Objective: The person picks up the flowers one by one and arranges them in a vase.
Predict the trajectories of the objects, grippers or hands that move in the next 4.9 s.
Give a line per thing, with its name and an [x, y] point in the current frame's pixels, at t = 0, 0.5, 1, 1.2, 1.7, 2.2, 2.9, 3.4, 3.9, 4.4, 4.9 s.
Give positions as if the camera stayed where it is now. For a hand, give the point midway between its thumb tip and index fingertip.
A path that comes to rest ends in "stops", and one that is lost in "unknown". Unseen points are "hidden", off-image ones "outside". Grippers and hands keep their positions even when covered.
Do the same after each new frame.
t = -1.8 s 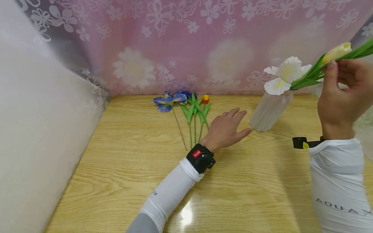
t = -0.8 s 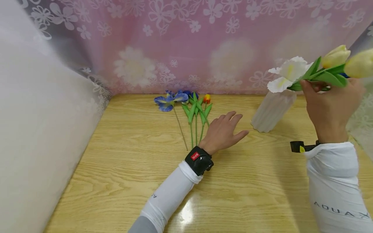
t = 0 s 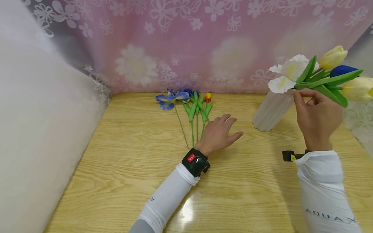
blue tulip: [201, 108] [201, 108] [201, 108] [201, 108] [201, 108] [201, 108] [200, 111] [212, 91] [235, 77] [262, 65] [280, 51]
left hand: [241, 126] [228, 126] [212, 127] [207, 127] [200, 127] [197, 129] [197, 128] [206, 127] [216, 126] [225, 124] [230, 125]
right hand: [299, 92] [263, 110] [235, 117] [227, 118] [213, 119] [209, 118] [210, 118] [219, 111] [240, 105] [264, 97] [281, 84]

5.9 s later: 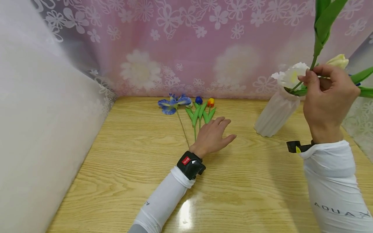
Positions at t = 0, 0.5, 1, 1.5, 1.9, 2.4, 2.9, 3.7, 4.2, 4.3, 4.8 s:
blue tulip: [321, 36] [316, 39] [298, 65] [305, 83] stops
orange-yellow tulip: [207, 117] [207, 117] [207, 117] [207, 117] [207, 117] [207, 117] [207, 117] [204, 124] [208, 126] [210, 125] [225, 110]
left hand: [235, 128] [234, 128] [237, 128] [233, 129] [223, 130] [210, 131] [202, 133] [197, 134] [199, 135] [200, 135] [211, 134]
right hand: [311, 67] [308, 70] [300, 87] [279, 108] [255, 119] [232, 127] [216, 132] [208, 135] [212, 133] [213, 132] [225, 121]

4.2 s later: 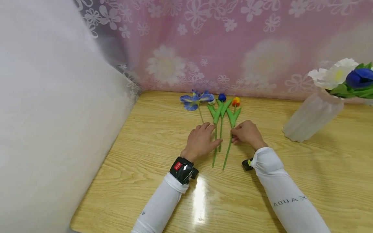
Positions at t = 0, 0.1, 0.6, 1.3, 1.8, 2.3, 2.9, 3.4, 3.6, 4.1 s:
orange-yellow tulip: [233, 125] [236, 124] [254, 110] [317, 75] [358, 64] outside outside outside outside outside
left hand: [221, 133] [222, 133] [234, 134] [249, 133] [254, 133] [257, 133] [257, 133] [256, 132] [258, 132] [260, 133]
right hand: [234, 132] [236, 131] [250, 120] [299, 100] [330, 90] [363, 78] outside outside outside [346, 83]

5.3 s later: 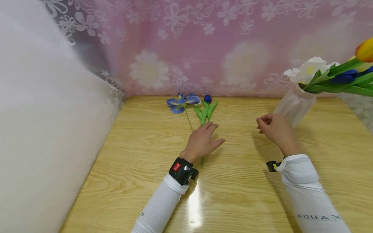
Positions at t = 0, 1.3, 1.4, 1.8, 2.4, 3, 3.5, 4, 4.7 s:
blue tulip: [209, 115] [209, 115] [209, 115] [209, 115] [207, 118] [217, 111] [225, 92] [247, 78] [293, 58]
left hand: [223, 132] [204, 134] [203, 134] [201, 136] [201, 135] [209, 135] [218, 134] [227, 133] [243, 130]
right hand: [258, 121] [219, 129] [216, 129] [211, 130] [211, 129] [219, 122] [230, 112] [249, 102] [290, 86]

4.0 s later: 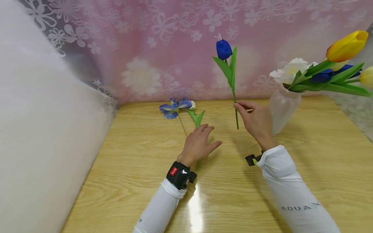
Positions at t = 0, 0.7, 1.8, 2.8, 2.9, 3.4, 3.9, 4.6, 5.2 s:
blue tulip: [232, 81] [273, 60] [341, 36] [322, 43] [320, 47] [301, 72] stops
left hand: [219, 135] [234, 131] [238, 130] [238, 131] [237, 131] [231, 133] [218, 133] [202, 134] [193, 137]
right hand: [237, 104] [274, 86] [317, 62] [301, 77] [299, 83] [280, 106] [247, 118] [217, 130] [202, 135]

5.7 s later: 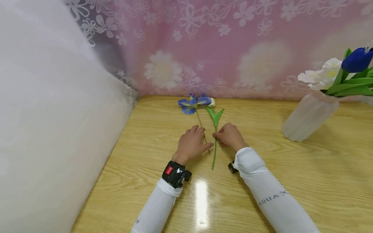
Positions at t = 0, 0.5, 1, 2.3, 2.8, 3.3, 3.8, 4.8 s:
white tulip: [216, 127] [218, 127] [218, 128] [251, 98] [272, 83] [306, 53] [329, 35] [354, 30]
left hand: [211, 136] [211, 137] [210, 137] [237, 130] [247, 127] [252, 126] [254, 126] [256, 128]
right hand: [218, 137] [220, 138] [221, 138] [250, 114] [271, 102] [303, 74] [325, 55] [349, 52]

